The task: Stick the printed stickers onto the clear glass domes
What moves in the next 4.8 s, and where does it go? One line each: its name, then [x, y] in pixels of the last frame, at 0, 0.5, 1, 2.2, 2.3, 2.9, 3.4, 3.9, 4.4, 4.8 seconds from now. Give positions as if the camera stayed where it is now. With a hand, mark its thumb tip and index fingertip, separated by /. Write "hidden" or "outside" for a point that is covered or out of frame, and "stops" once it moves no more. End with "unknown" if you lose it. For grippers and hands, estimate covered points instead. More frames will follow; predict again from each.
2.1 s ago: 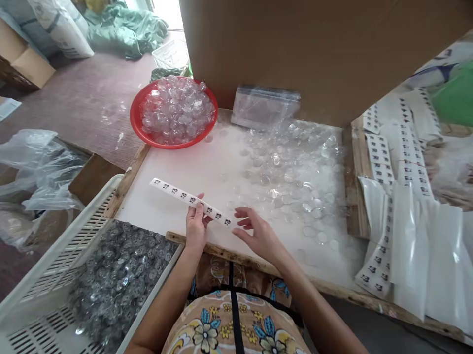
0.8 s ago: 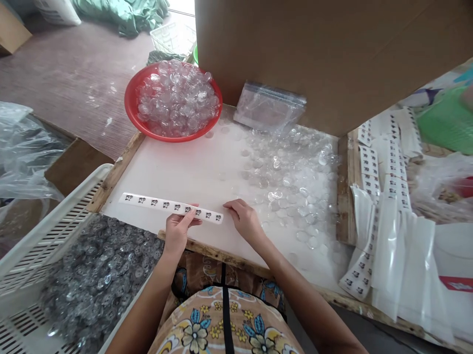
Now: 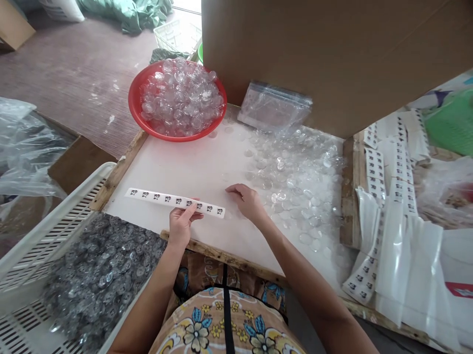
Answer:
right hand: [235, 193]/[228, 193] [224, 178]/[219, 179] [227, 183]/[226, 180] [238, 196]/[235, 197] [235, 196]/[233, 197] [214, 206]/[212, 209] [231, 184]/[232, 186] [232, 182]/[227, 176] [217, 204]/[215, 207] [247, 202]/[248, 203]

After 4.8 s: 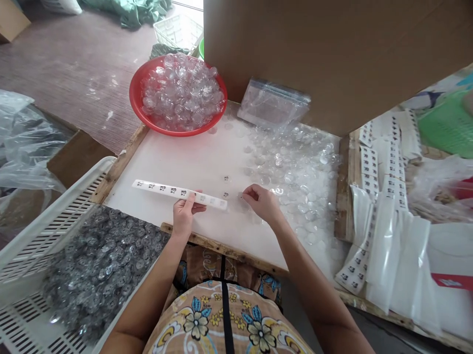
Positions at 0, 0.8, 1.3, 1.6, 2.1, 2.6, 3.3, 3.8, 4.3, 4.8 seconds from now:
white sticker strip: [180, 193] [177, 194] [176, 193] [176, 193] [177, 193] [184, 193] [190, 197] [184, 196] stops
left hand: [195, 194]/[201, 193] [189, 193]/[196, 192] [190, 192]/[196, 193] [190, 192]/[196, 192] [190, 192]/[196, 192] [199, 195]/[202, 189] [194, 195]/[198, 191] [184, 193]/[188, 188] [176, 191]/[181, 188] [177, 191]/[182, 187]
right hand: [246, 196]/[246, 197] [226, 205]/[223, 206] [243, 197]/[238, 197] [233, 197]/[228, 195] [237, 184]/[231, 184] [212, 198]/[208, 197] [229, 193]/[230, 195] [235, 202]/[232, 203] [231, 201]/[226, 197] [225, 203]/[220, 202]

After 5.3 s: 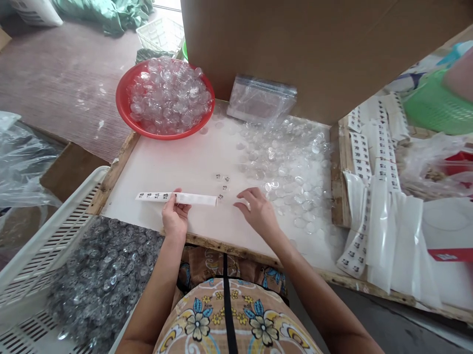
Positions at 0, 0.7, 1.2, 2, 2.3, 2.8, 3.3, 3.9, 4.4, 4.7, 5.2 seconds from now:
white sticker strip: [177, 198] [179, 197] [179, 198] [181, 198] [181, 197] [182, 198] [188, 198] [204, 205] [202, 203] [201, 203] [209, 207]
left hand: [174, 194]/[178, 191] [177, 193]/[182, 190] [178, 193]/[182, 189] [179, 194]/[183, 190] [179, 194]/[184, 190] [180, 194]/[184, 190] [194, 197]/[197, 190] [194, 197]/[197, 193] [191, 196]/[194, 192] [191, 196]/[195, 192] [199, 199]/[202, 190]
right hand: [238, 203]/[237, 199] [244, 200]/[248, 192] [250, 194]/[244, 194] [260, 187]/[255, 182] [251, 199]/[248, 196] [242, 186]/[237, 182] [211, 202]/[208, 195] [214, 206]/[210, 208] [244, 187]/[244, 189] [241, 187]/[237, 188] [207, 204]/[205, 202]

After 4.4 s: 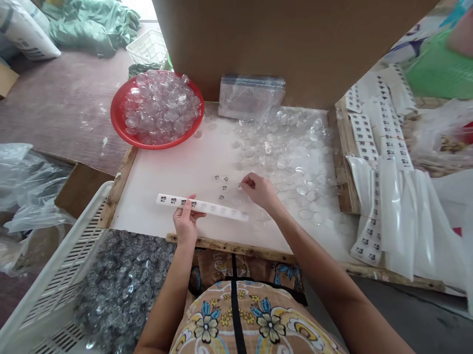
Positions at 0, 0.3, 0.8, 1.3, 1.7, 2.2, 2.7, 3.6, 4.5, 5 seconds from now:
white sticker strip: [202, 206] [201, 206] [209, 210] [209, 212] [210, 212] [215, 220] [219, 221] [214, 224] [220, 227] [219, 229]
clear glass dome: hidden hidden hidden hidden [253, 198] [242, 192] [226, 197] stops
left hand: [189, 201]/[193, 197] [190, 201]/[194, 196] [197, 203]/[201, 194] [190, 201]/[200, 197] [190, 201]/[200, 197] [197, 201]/[204, 194] [218, 219]/[213, 204] [208, 217]/[206, 201] [218, 220]/[217, 209] [214, 221]/[215, 208]
right hand: [243, 185]/[243, 187] [240, 185]/[237, 187] [207, 206]/[205, 205] [253, 190]/[255, 192] [255, 196]/[254, 198] [241, 192]/[235, 185] [211, 206]/[209, 208] [230, 201]/[227, 199] [233, 192]/[235, 194] [239, 209]/[237, 209]

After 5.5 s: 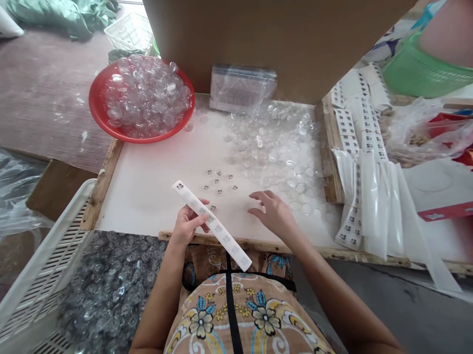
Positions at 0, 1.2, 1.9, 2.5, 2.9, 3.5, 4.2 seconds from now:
white sticker strip: [212, 224] [210, 221] [211, 222] [202, 231] [225, 227] [212, 229] [203, 234]
left hand: [207, 217]/[206, 204] [208, 215]/[206, 203] [206, 215]/[205, 202] [194, 218]/[193, 205] [224, 222]/[218, 219] [205, 221]/[203, 213] [194, 221]/[195, 212]
right hand: [248, 207]/[246, 199] [250, 200]/[251, 191] [264, 224]/[257, 216] [225, 221]/[219, 220] [205, 201]/[203, 195] [235, 187]/[239, 190] [223, 202]/[222, 203]

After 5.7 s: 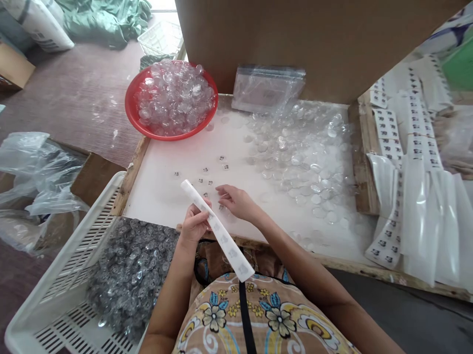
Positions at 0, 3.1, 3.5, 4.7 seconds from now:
second white sticker strip: hidden [205, 195] [166, 204] [173, 197]
left hand: [207, 212]/[206, 206] [219, 196]/[214, 193] [185, 196]/[185, 194] [191, 193]/[190, 194]
right hand: [221, 201]/[215, 191] [239, 197]/[235, 197] [262, 192]/[263, 193] [225, 209]/[222, 202]

